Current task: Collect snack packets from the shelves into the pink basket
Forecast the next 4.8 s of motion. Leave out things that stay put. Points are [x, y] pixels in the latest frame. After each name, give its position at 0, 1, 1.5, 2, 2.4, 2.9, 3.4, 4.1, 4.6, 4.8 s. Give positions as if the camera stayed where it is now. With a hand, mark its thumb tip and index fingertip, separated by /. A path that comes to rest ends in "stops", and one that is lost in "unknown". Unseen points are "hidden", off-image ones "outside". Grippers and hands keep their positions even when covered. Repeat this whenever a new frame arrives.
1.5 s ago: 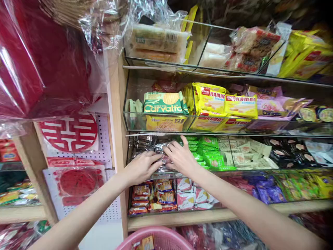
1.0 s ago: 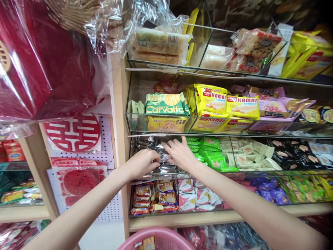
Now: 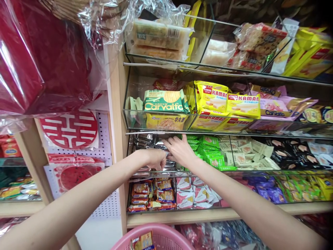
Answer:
small stack of silver foil packets: hidden hidden hidden hidden hidden hidden hidden [166, 147] [172, 147] [173, 150]
left hand: [158, 170]/[161, 172] [161, 167]/[159, 166] [160, 171]/[162, 168] [158, 170]/[160, 170] [159, 171]/[160, 170] [161, 171]/[160, 171] [159, 169]/[158, 169] [160, 168]/[168, 172] [161, 164]/[168, 167] [164, 166]/[167, 166]
right hand: [169, 154]/[163, 141] [169, 151]/[165, 138] [168, 152]/[168, 143] [168, 152]/[167, 143] [168, 152]/[167, 143] [169, 152]/[168, 143] [169, 150]/[169, 143] [169, 148]/[169, 142] [171, 152]/[174, 147] [172, 156]/[173, 148]

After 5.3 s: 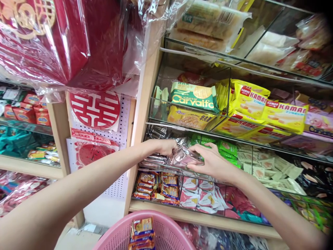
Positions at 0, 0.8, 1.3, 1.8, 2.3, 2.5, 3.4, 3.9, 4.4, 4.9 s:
small stack of silver foil packets: [186, 157] [178, 160] [181, 163] [181, 163] [183, 161] [186, 164] [182, 163] [183, 165] [181, 162] [181, 162]
left hand: [175, 160]/[176, 160] [174, 157]/[173, 158] [181, 162]/[183, 159] [178, 164]/[180, 164] [179, 166]/[183, 156] [182, 167]/[181, 162] unknown
right hand: [189, 164]/[189, 156] [182, 165]/[177, 160] [185, 162]/[184, 164] [182, 172]/[181, 159] [182, 173]/[183, 157] [187, 172]/[184, 158] [186, 166]/[187, 161] [186, 165]/[184, 164] [186, 170]/[184, 157] [190, 173]/[186, 162]

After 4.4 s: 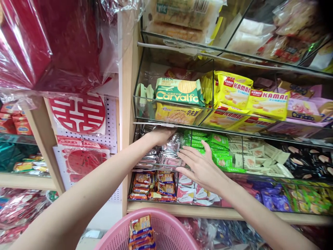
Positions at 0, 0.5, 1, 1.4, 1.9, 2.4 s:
silver foil snack packet: hidden hidden hidden hidden [170, 138] [174, 221]
left hand: [170, 140]/[178, 133] [172, 135]/[176, 134] [174, 150]/[175, 149] [171, 138]/[175, 131] [166, 140]/[167, 140] [166, 222]/[169, 209]
right hand: [177, 167]/[175, 155] [181, 170]/[177, 160] [184, 175]/[179, 164] [184, 177]/[179, 169] [189, 179]/[182, 169] [162, 230]/[160, 200]

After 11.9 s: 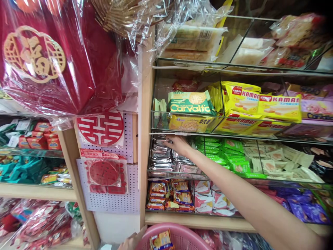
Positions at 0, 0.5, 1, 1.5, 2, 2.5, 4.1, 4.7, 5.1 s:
silver foil snack packet: [165, 142] [167, 146] [171, 153] outside outside outside hidden hidden hidden
right hand: [164, 143]/[164, 141] [165, 147]/[165, 146] [170, 157]/[169, 154] outside outside outside outside [161, 151]/[165, 141] [163, 154]/[163, 140]

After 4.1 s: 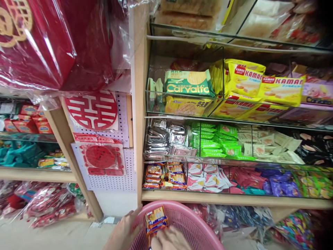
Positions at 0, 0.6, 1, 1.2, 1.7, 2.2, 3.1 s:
silver foil snack packet: hidden [159, 130] [158, 130] [160, 128] [172, 144] [181, 204] outside
right hand: outside/[154, 244] [156, 135]/[161, 126] [158, 138]/[158, 126] [159, 135]/[159, 126] [171, 153]/[171, 140] [184, 207]/[177, 205] outside

